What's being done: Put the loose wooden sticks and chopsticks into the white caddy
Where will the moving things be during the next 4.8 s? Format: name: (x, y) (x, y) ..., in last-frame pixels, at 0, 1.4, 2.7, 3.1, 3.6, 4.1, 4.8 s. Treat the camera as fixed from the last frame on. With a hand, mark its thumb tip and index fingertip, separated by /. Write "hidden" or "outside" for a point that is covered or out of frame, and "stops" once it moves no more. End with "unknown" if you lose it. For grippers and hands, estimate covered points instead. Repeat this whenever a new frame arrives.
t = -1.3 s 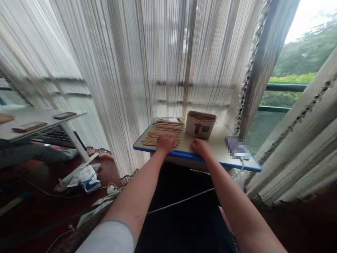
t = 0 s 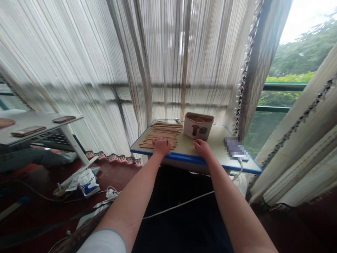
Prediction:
wooden chopstick: hidden hidden (180, 125) (189, 119) (192, 119) (191, 119) (195, 110)
left hand: (169, 143)/(168, 143) (170, 129)/(170, 130) (173, 130)/(173, 130) (175, 129)/(175, 130) (176, 133)/(176, 134) stops
right hand: (194, 142)/(193, 144) (178, 136)/(179, 137) (188, 121)/(188, 122) (195, 118)/(194, 118) (195, 118)/(195, 117) (193, 119)/(195, 115) (197, 107)/(196, 108)

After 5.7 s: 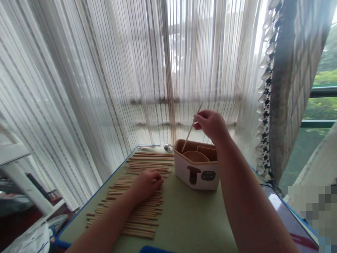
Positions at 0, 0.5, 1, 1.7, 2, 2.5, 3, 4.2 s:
wooden chopstick: (192, 128) (182, 138) (180, 143) (186, 104) (189, 120) (181, 132) (178, 149) (176, 150)
right hand: (195, 115)/(194, 118) (182, 132)/(181, 134) (178, 136)/(178, 140) (194, 117)/(196, 115) (181, 132)/(183, 141) (176, 146)/(180, 150) (177, 143)/(178, 147) (180, 152)/(176, 144)

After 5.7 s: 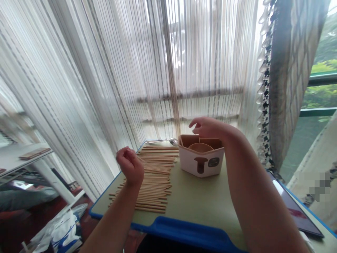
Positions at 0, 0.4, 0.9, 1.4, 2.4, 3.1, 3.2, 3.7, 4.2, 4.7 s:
wooden chopstick: hidden (153, 142) (162, 139) (167, 143) (195, 120) (186, 140) (187, 141) (188, 143) stops
right hand: (195, 131)/(190, 129) (195, 131)/(190, 129) (183, 133)/(180, 130) (176, 127)/(175, 126) (210, 100)/(209, 98) (183, 131)/(178, 130) (184, 134)/(178, 133) (183, 131)/(180, 130) (186, 138)/(181, 139) (191, 141)/(186, 140)

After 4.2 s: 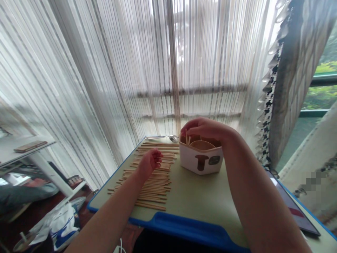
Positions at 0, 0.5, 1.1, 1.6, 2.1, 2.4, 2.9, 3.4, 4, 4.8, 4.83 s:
wooden chopstick: hidden hidden hidden hidden (157, 146) (151, 144) (158, 134) (165, 139) (177, 121) (191, 127) (190, 129)
left hand: (158, 149)/(160, 153) (163, 162)/(163, 161) (165, 171)/(167, 171) (170, 164)/(174, 160) (158, 151)/(158, 149) (143, 144)/(135, 144) (145, 148)/(145, 144) (151, 148)/(153, 146) (152, 148)/(151, 148) (161, 155)/(160, 150) (161, 155)/(160, 149)
right hand: (187, 135)/(183, 136) (192, 138)/(187, 137) (192, 136)/(185, 132) (194, 132)/(187, 129) (195, 127)/(190, 125) (194, 128)/(190, 126) (181, 129)/(178, 123) (177, 128)/(175, 127) (195, 107)/(192, 107) (193, 111)/(193, 114) (191, 114)/(190, 117)

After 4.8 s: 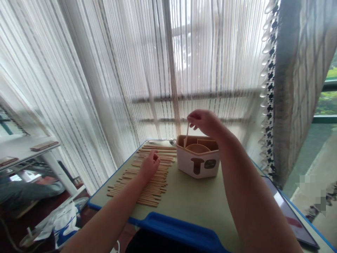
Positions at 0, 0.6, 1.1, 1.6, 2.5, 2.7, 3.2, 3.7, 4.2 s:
wooden chopstick: (187, 133) (177, 140) (180, 140) stops
wooden chopstick: hidden hidden hidden hidden hidden hidden (156, 150) (162, 143) (164, 139)
left hand: (159, 158)/(159, 153) (159, 163)/(162, 163) (159, 164)/(163, 163) (162, 166)/(165, 166) (158, 157)/(163, 155) (160, 157)/(164, 153) (153, 153)/(155, 152) (148, 148)/(148, 147) (148, 148)/(150, 146)
right hand: (188, 119)/(187, 121) (173, 131)/(175, 135) (178, 133)/(177, 134) (177, 130)/(182, 136) (176, 129)/(175, 131) (177, 130)/(176, 131) (181, 127)/(181, 129) (184, 128)/(182, 128) (177, 134)/(175, 134)

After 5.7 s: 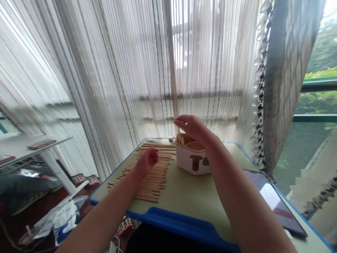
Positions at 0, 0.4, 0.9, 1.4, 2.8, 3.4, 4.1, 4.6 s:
wooden chopstick: (179, 134) (178, 136) (167, 139) stops
wooden chopstick: hidden hidden hidden hidden hidden (160, 153) (145, 133) (154, 137)
left hand: (154, 147)/(157, 151) (156, 149)/(159, 152) (163, 158)/(161, 160) (159, 161)/(160, 163) (161, 167)/(162, 166) (159, 158)/(168, 150) (145, 147)/(145, 149) (147, 148)/(148, 145)
right hand: (175, 122)/(175, 124) (179, 124)/(179, 127) (194, 138)/(194, 141) (188, 139)/(185, 141) (191, 140)/(188, 140) (189, 141)/(187, 142) (188, 143)/(187, 143) (184, 130)/(178, 127)

